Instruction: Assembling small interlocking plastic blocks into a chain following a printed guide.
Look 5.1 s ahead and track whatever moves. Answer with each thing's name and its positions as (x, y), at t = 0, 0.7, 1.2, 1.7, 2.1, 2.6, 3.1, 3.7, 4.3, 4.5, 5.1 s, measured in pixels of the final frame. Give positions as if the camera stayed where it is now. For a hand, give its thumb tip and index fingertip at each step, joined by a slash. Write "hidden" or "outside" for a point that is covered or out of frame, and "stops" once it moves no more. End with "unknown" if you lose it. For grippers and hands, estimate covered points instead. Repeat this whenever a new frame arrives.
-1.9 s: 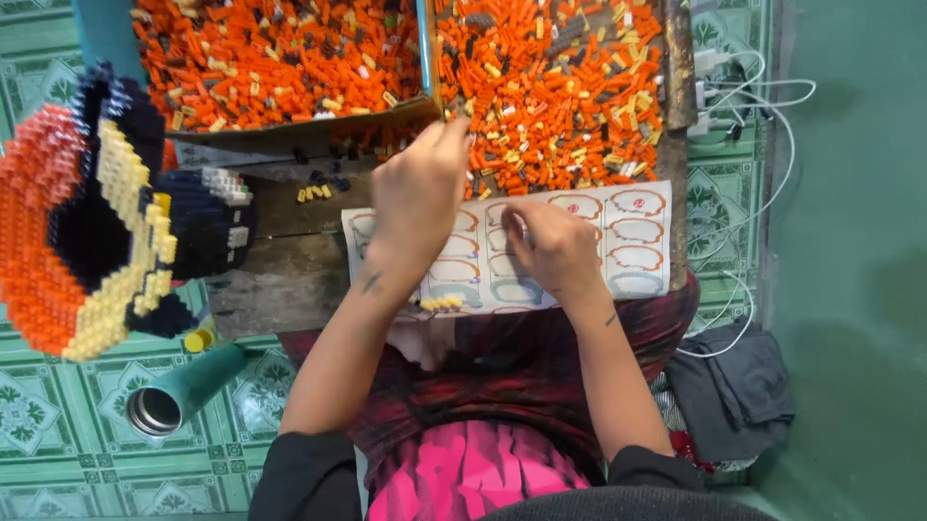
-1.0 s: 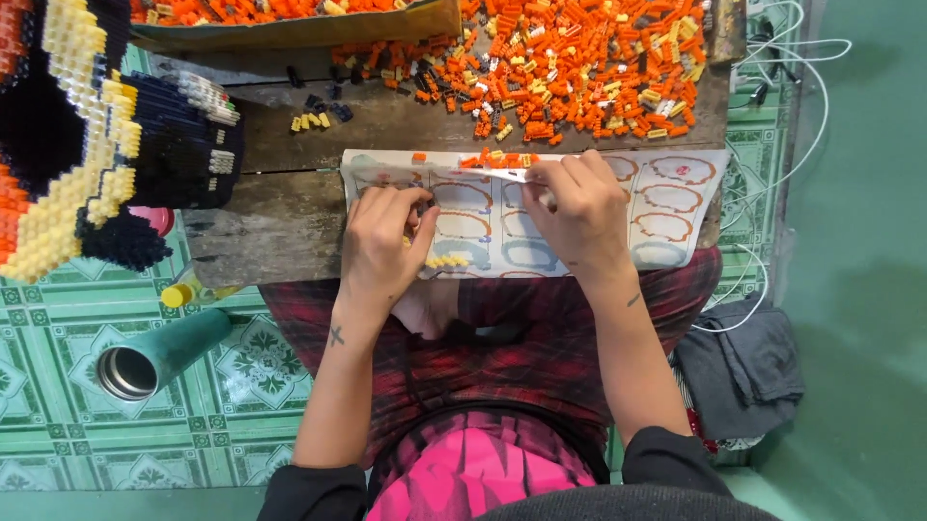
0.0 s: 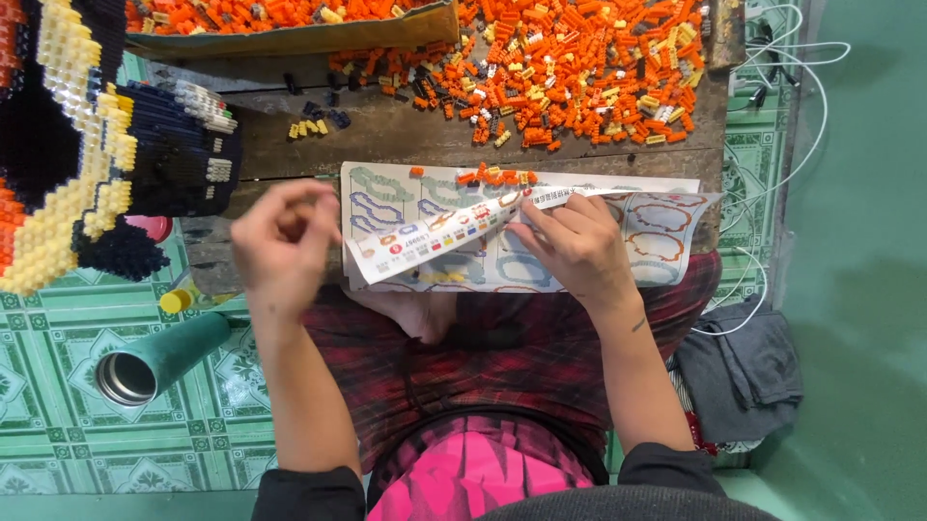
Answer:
yellow and black block chain: (439, 276) (439, 276) (439, 276) (439, 276) (439, 276) (439, 276) (439, 276) (427, 279) (418, 286) (418, 286) (415, 265)
small bunch of orange blocks: (497, 177) (502, 175) (524, 177) (549, 171) hidden hidden hidden hidden hidden hidden hidden
left hand: (332, 199)/(335, 193) (465, 177)/(467, 209) (514, 178)/(526, 178) (566, 150)/(575, 163) (521, 126)/(521, 137) (425, 136)/(441, 126) (434, 254)/(427, 222) (428, 251)/(424, 226) (377, 253)/(396, 244) (410, 268)/(412, 260) (423, 271)/(419, 265)
right hand: (516, 220)/(522, 208) (512, 217)/(521, 205) (511, 216)/(521, 202) (512, 214)/(526, 205) (512, 212)/(521, 203) (517, 207)/(525, 183) (539, 202)/(535, 188) (639, 140)/(650, 152) (627, 148)/(627, 136) (620, 149)/(616, 141) (609, 166)/(583, 148)

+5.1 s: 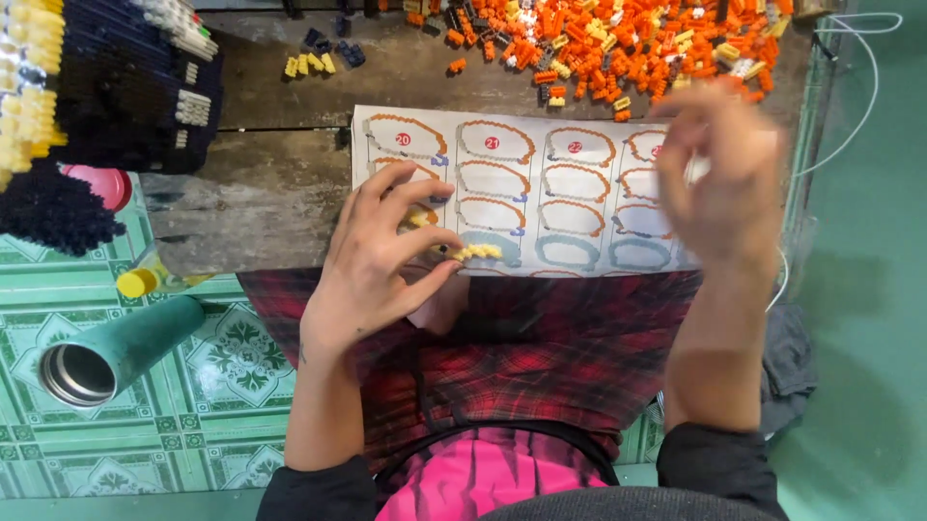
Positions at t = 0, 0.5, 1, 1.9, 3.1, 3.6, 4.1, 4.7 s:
yellow and black block chain: (448, 247) (452, 235) (453, 237) (443, 227) stops
left hand: (455, 255)/(451, 248) (456, 244)/(447, 235) (458, 254)/(455, 240) (482, 269)/(493, 239) (479, 265)/(491, 234) (481, 266)/(490, 235) (469, 266)/(487, 240) (471, 266)/(481, 239)
right hand: (683, 133)/(658, 109) (565, 231)/(571, 217) (544, 229)/(536, 230) (523, 228)/(512, 231) (515, 234)/(502, 244) (509, 235)/(503, 250) (573, 106)/(577, 115) (563, 89)/(572, 99)

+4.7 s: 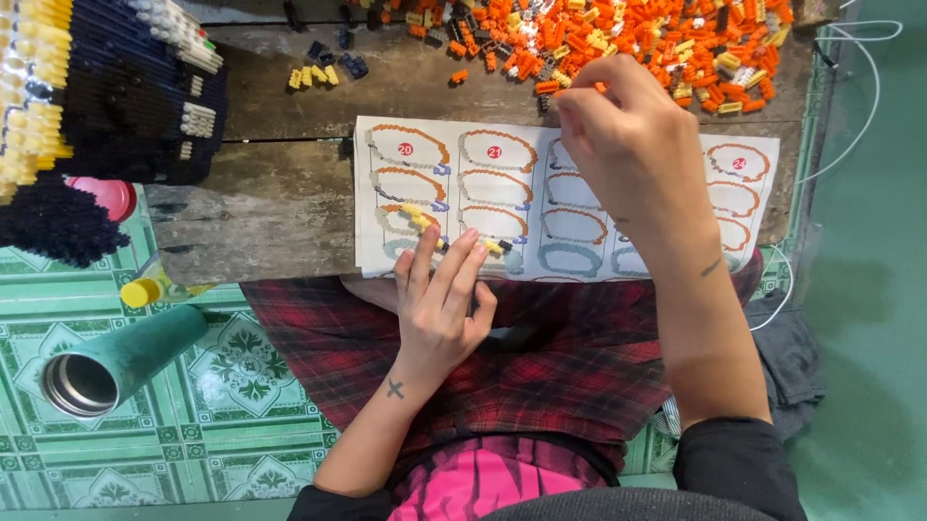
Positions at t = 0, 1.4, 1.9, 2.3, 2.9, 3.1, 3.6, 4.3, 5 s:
right hand: (564, 100)/(573, 110) (518, 247)/(522, 256) (517, 246)/(522, 253) (516, 248)/(518, 248) (516, 252)/(517, 255) (516, 253)/(516, 253) (517, 248)/(529, 253) (520, 253)/(518, 254) (513, 252)/(522, 248)

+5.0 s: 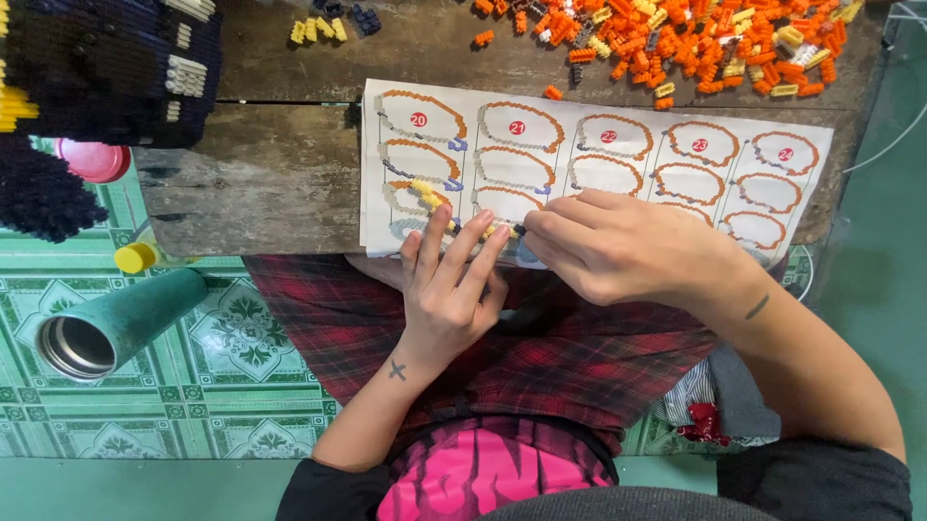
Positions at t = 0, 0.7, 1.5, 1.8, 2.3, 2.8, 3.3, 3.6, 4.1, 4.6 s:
yellow and black block chain: (455, 226) (453, 227) (454, 223) (454, 224) (456, 221) (448, 213) (444, 209) stops
small black block: (519, 230) (515, 228) (516, 233) (516, 233) (517, 233) (511, 223) (505, 225) stops
small yellow block: hidden hidden (537, 236) (536, 237) (528, 237) (523, 228) (517, 230) stops
left hand: (494, 257)/(511, 227) (490, 260)/(507, 226) (487, 257)/(506, 226) (489, 258)/(506, 226) (504, 269)/(504, 226) (500, 249)/(494, 221) (487, 252)/(491, 222) (480, 255)/(482, 222) (499, 262)/(500, 225) (490, 256)/(502, 223)
right hand: (529, 239)/(538, 235) (531, 243)/(542, 237) (540, 269)/(531, 267) (544, 263)/(533, 260) (627, 175)/(619, 179) (676, 73)/(673, 63) (606, 199)/(588, 191) (604, 192)/(595, 175) (583, 221)/(577, 227) (542, 231)/(541, 236)

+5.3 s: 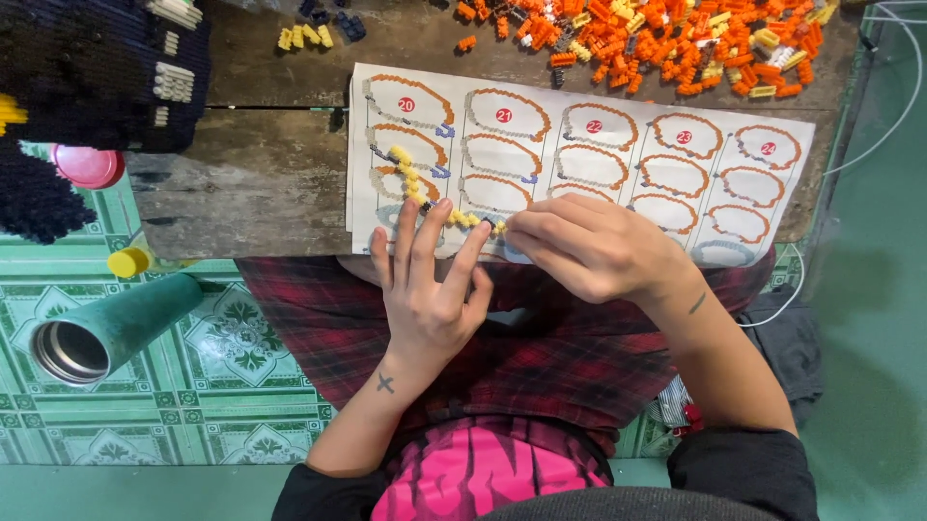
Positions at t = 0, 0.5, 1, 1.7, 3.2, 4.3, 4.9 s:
small yellow block: (284, 39) (284, 39) (284, 39) (284, 39) (284, 39) (284, 39) (295, 82)
left hand: (475, 257)/(489, 224) (477, 260)/(490, 226) (477, 258)/(487, 225) (476, 257)/(488, 223) (477, 257)/(502, 226) (273, 74)/(276, 41) (279, 86)/(284, 77)
right hand: (511, 230)/(513, 236) (507, 232)/(507, 234) (507, 234)/(510, 233) (508, 253)/(497, 245) (537, 237)/(521, 243) (530, 242)/(520, 231) (558, 230)/(545, 239)

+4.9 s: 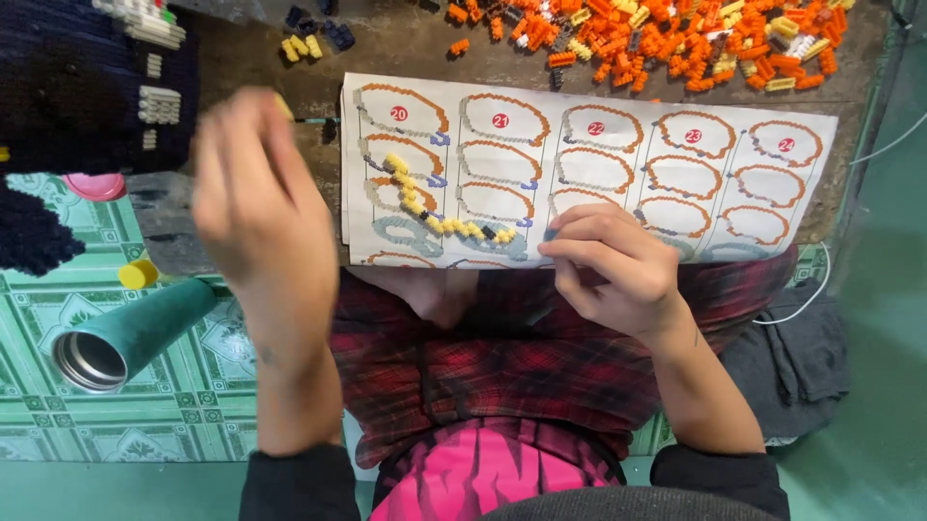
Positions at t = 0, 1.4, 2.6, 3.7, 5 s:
small yellow block: (284, 107) hidden (518, 235) stops
left hand: (267, 113)/(272, 104) (496, 283)/(494, 268) (498, 266)/(506, 239) (495, 266)/(508, 240) (412, 247)/(414, 239)
right hand: (562, 242)/(549, 252) (534, 259)/(534, 267) (525, 238)/(519, 244) (531, 255)/(523, 255) (529, 257)/(519, 258)

